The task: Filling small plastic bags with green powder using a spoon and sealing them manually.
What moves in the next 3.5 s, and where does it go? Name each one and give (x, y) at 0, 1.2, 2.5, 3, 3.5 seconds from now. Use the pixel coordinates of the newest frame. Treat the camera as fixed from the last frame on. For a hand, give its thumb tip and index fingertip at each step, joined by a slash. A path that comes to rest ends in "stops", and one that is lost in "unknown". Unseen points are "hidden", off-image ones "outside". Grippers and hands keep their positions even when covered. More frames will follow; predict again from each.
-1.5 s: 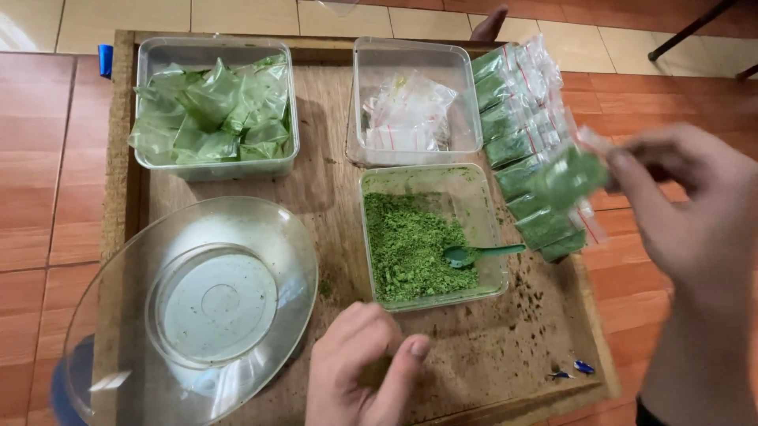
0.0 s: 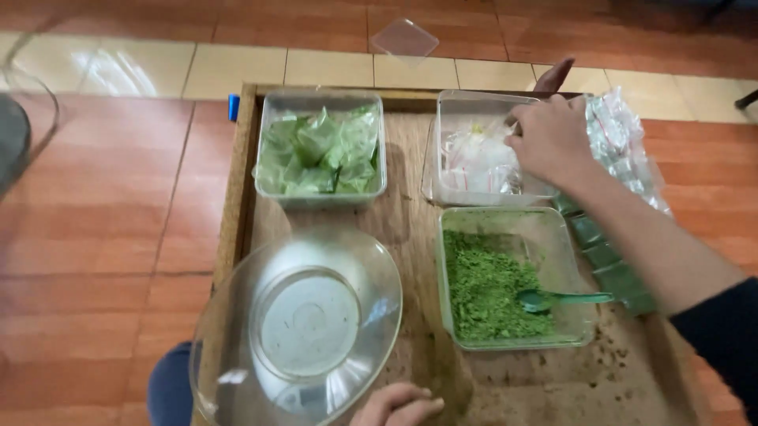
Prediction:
empty clear zip bag with red seal: hidden (587, 386) (556, 423) (569, 412) (558, 407)
left hand: (432, 417)/(443, 401) (611, 397)/(599, 381) outside/(560, 421) outside/(572, 417) outside
right hand: (504, 137)/(506, 130) (558, 382)/(575, 370) outside/(502, 392) outside/(524, 402) (544, 425)/(534, 380)

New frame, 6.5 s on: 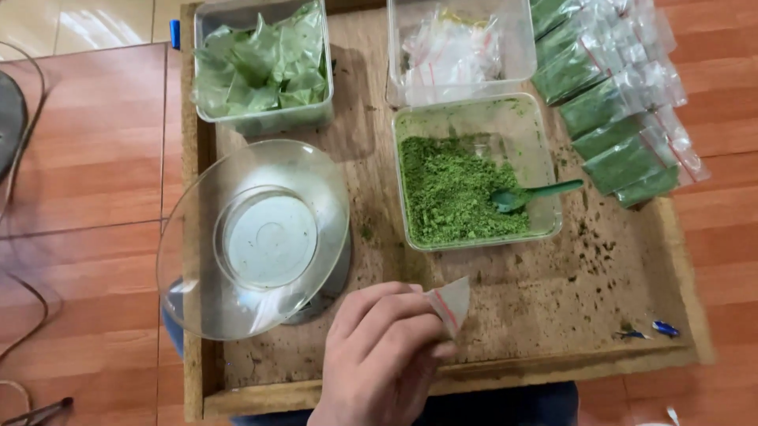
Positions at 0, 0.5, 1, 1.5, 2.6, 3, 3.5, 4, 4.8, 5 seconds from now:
empty clear zip bag with red seal: (448, 305) (461, 326) (443, 352) (439, 312) (468, 292) (448, 300) (455, 297) (451, 306) (454, 301) (450, 296)
left hand: (453, 341)/(442, 329) (460, 399)/(434, 301) (424, 425)/(453, 320) (467, 337)/(439, 278) (414, 322)/(398, 263) (390, 297)/(394, 305) (406, 302)/(405, 291) (415, 308)/(415, 321) (406, 295)/(411, 303) (403, 290)/(405, 282)

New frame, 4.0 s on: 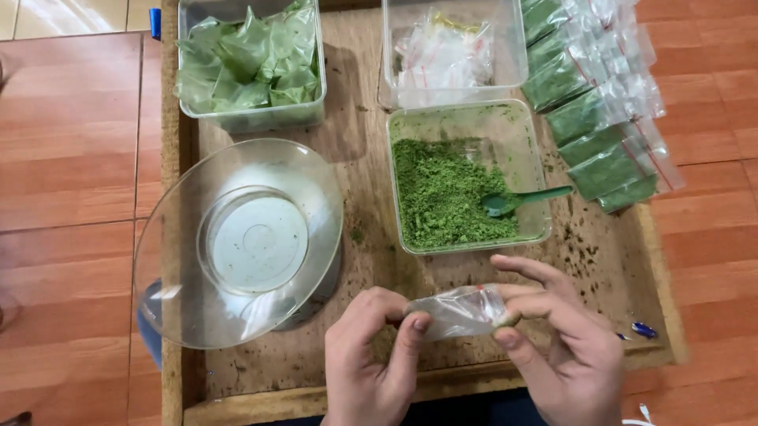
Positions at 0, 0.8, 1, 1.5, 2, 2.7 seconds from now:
empty clear zip bag with red seal: (457, 312) (459, 307) (454, 302) (465, 304) (468, 296) (429, 278)
green plastic spoon: (521, 199) (521, 199) (521, 199) (521, 199) (521, 199) (532, 176)
left hand: (422, 315)/(419, 328) (411, 301)/(415, 309) (406, 296)/(406, 288) (463, 314)/(456, 279) (483, 307)/(460, 272) (456, 294)/(425, 250)
right hand: (499, 325)/(497, 323) (501, 318)/(500, 314) (489, 315)/(489, 313) (483, 319)/(480, 314) (505, 317)/(516, 286) (537, 179)/(531, 168)

